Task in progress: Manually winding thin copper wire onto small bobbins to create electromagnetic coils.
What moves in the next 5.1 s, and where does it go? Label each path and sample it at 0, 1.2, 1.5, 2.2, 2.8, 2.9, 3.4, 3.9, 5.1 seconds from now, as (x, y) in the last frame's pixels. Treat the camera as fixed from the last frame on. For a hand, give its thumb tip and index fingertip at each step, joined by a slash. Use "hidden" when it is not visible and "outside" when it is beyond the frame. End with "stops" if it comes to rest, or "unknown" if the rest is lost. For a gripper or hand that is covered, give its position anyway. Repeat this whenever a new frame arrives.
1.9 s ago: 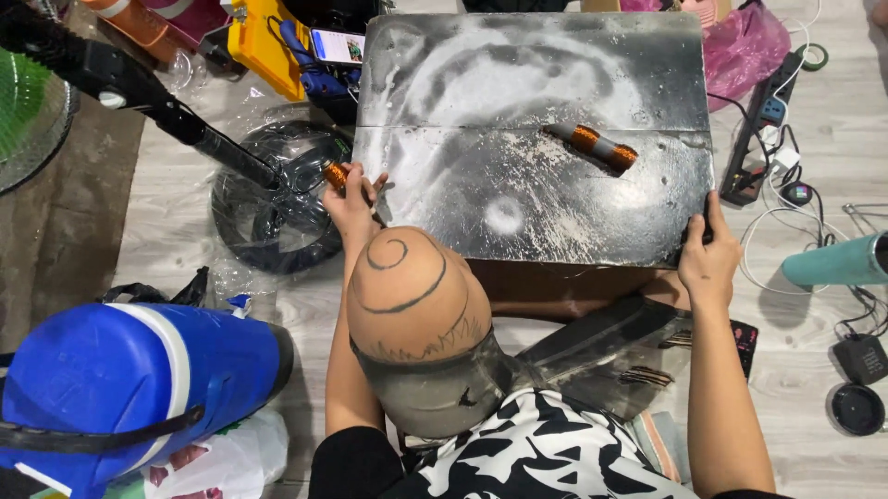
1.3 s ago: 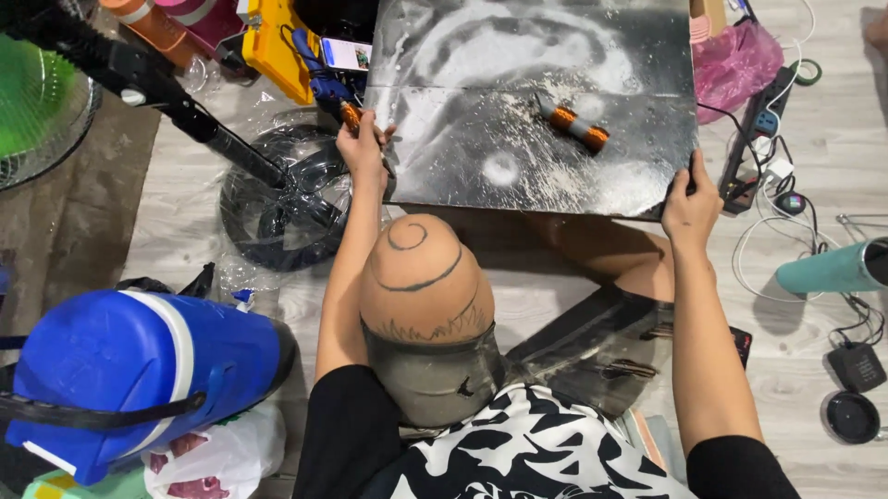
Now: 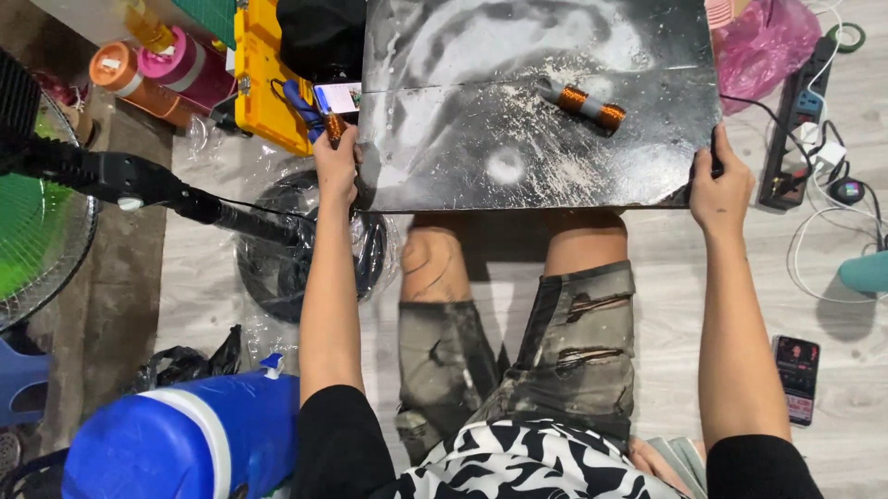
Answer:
black and white lap table: (540, 78) (536, 294) (535, 341) (531, 381) (542, 380) stops
small copper-wound motor armature: (337, 132) (311, 325) (306, 367) (307, 381) (329, 121) (329, 133) (328, 202) (438, 256) (465, 269)
gray tube spool of copper wire: (580, 103) (580, 103) (580, 103) (580, 103) (608, 250) (637, 199) (658, 217) (662, 267) (680, 289)
left hand: (353, 130)/(354, 132) (327, 319)/(323, 318) (325, 360)/(320, 359) (330, 373)/(328, 371) (329, 151)/(309, 146) (325, 137)/(306, 129) (354, 202)/(346, 191) (457, 265)/(458, 259) (460, 259)/(488, 252)
right hand: (704, 153)/(717, 130) (735, 325)/(753, 293) (740, 361)/(758, 327) (734, 376)/(761, 338) (626, 286)/(616, 274) (645, 232)/(653, 236) (664, 256)/(674, 224) (642, 271)/(646, 240) (497, 272)/(499, 273)

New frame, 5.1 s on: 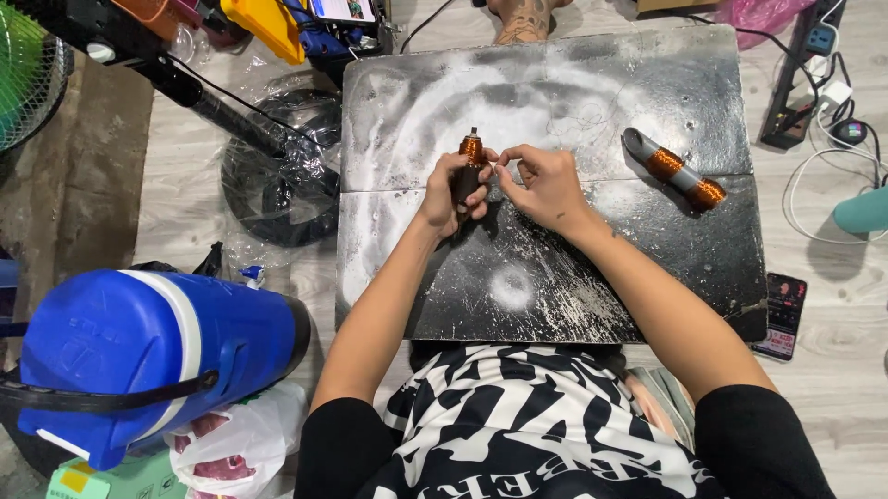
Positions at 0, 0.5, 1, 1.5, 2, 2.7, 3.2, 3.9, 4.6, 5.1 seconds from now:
left hand: (465, 151)/(492, 152) (468, 150)/(488, 150) (492, 161)/(489, 153) (497, 164)/(491, 157) (493, 160)/(488, 156) (493, 164)/(487, 155) (496, 165)/(486, 158) (494, 167)/(489, 163) (493, 168)/(484, 163) (484, 161)/(478, 155)

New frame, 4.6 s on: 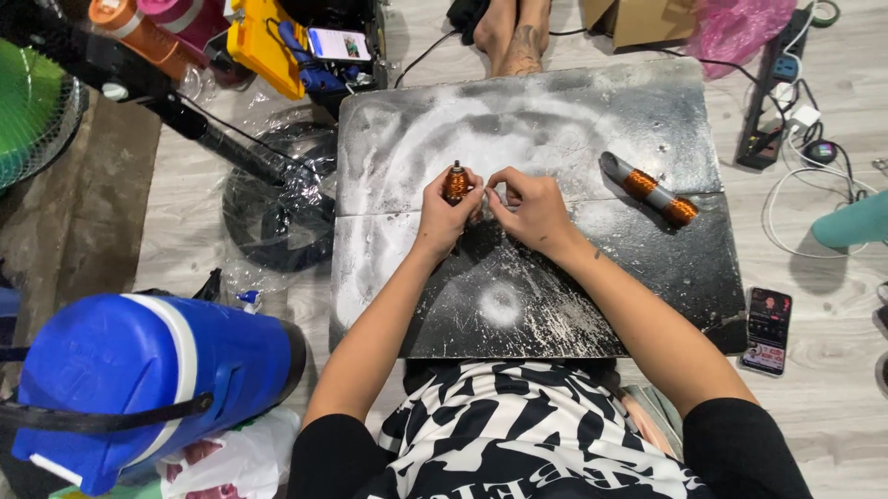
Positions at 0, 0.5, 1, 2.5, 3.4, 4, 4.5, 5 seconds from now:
left hand: (483, 188)/(474, 184) (474, 182)/(469, 177) (475, 182)/(468, 175) (476, 183)/(472, 176) (469, 178)/(461, 171) (480, 193)/(475, 183) (479, 198)/(471, 200) (476, 211)/(467, 210)
right hand: (492, 190)/(490, 189) (494, 190)/(482, 185) (487, 189)/(488, 185) (485, 199)/(483, 196) (492, 195)/(491, 191) (490, 194)/(478, 181) (479, 207)/(462, 182) (480, 217)/(457, 195)

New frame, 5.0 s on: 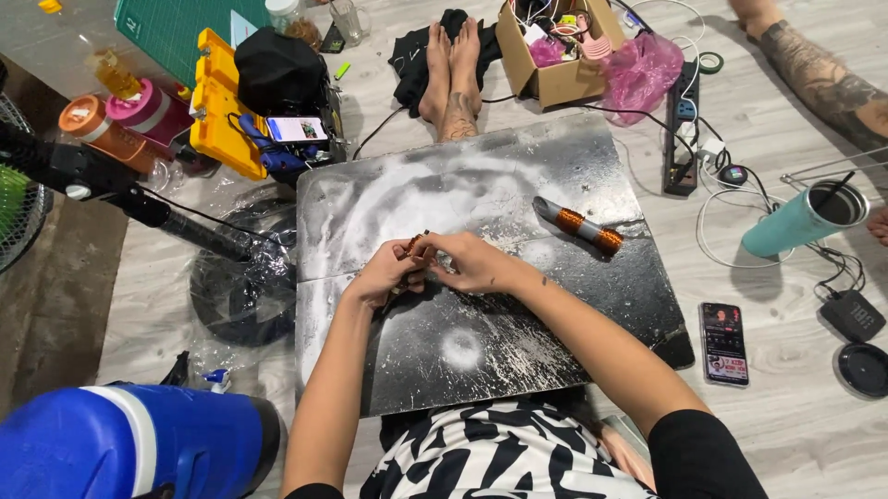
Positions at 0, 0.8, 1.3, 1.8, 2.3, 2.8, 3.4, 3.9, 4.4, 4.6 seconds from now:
left hand: (430, 263)/(421, 263) (430, 250)/(422, 253) (431, 252)/(422, 256) (431, 248)/(424, 249) (415, 240)/(425, 250) (424, 247)/(431, 249) (426, 247)/(427, 249) (427, 248)/(420, 253) (424, 254)/(417, 256) (423, 255)/(416, 257)
right hand: (434, 268)/(409, 251) (435, 263)/(417, 247) (442, 270)/(413, 254) (435, 261)/(418, 249) (439, 263)/(416, 241) (439, 253)/(413, 233) (442, 253)/(414, 236) stops

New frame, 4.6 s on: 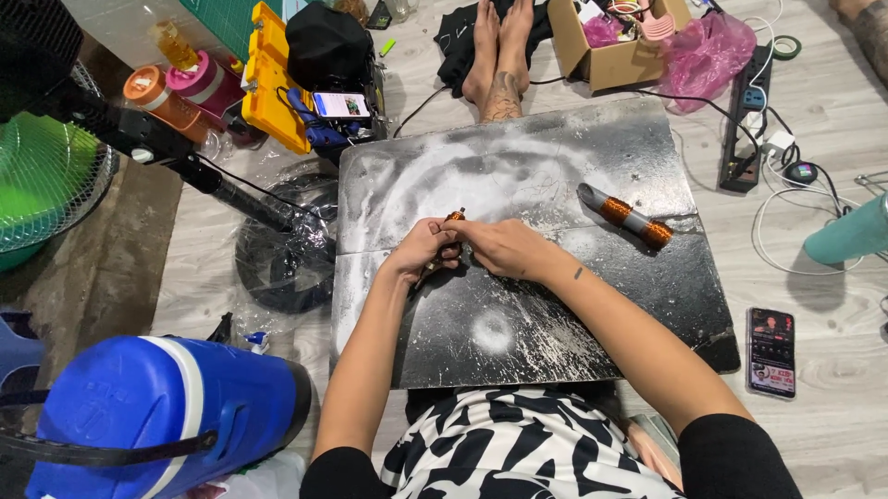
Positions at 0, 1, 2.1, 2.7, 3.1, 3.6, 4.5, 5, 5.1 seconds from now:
left hand: (460, 237)/(452, 239) (463, 237)/(460, 229) (464, 231)/(460, 214) (457, 219)/(450, 206) (460, 225)/(453, 212) (460, 227)/(454, 213) (465, 218)/(459, 209) (473, 225)/(464, 213) (473, 227)/(464, 214)
right hand: (481, 243)/(451, 221) (480, 240)/(458, 221) (475, 236)/(473, 213) (480, 234)/(477, 219) (484, 220)/(486, 216) (488, 216)/(489, 213) (482, 224)/(477, 222) stops

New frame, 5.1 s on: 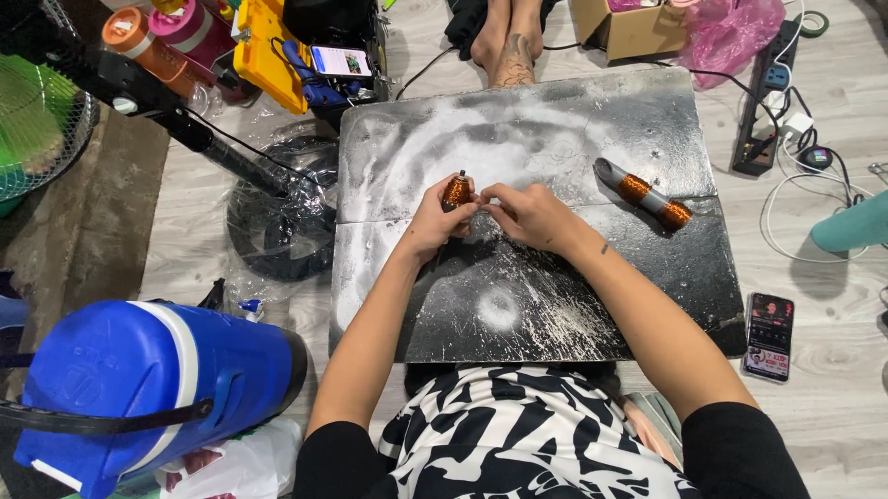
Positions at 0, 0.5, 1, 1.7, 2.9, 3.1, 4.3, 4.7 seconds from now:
left hand: (481, 204)/(472, 189) (473, 200)/(469, 187) (469, 188)/(471, 174) (472, 198)/(464, 182) (475, 211)/(476, 190) (476, 212)/(479, 190) (469, 196)/(468, 183) (475, 202)/(469, 188)
right hand: (493, 202)/(486, 203) (499, 200)/(492, 199) (504, 192)/(498, 190) (508, 194)/(504, 191) (496, 212)/(495, 209) (493, 213)/(494, 212) (501, 196)/(500, 194) (502, 199)/(500, 198)

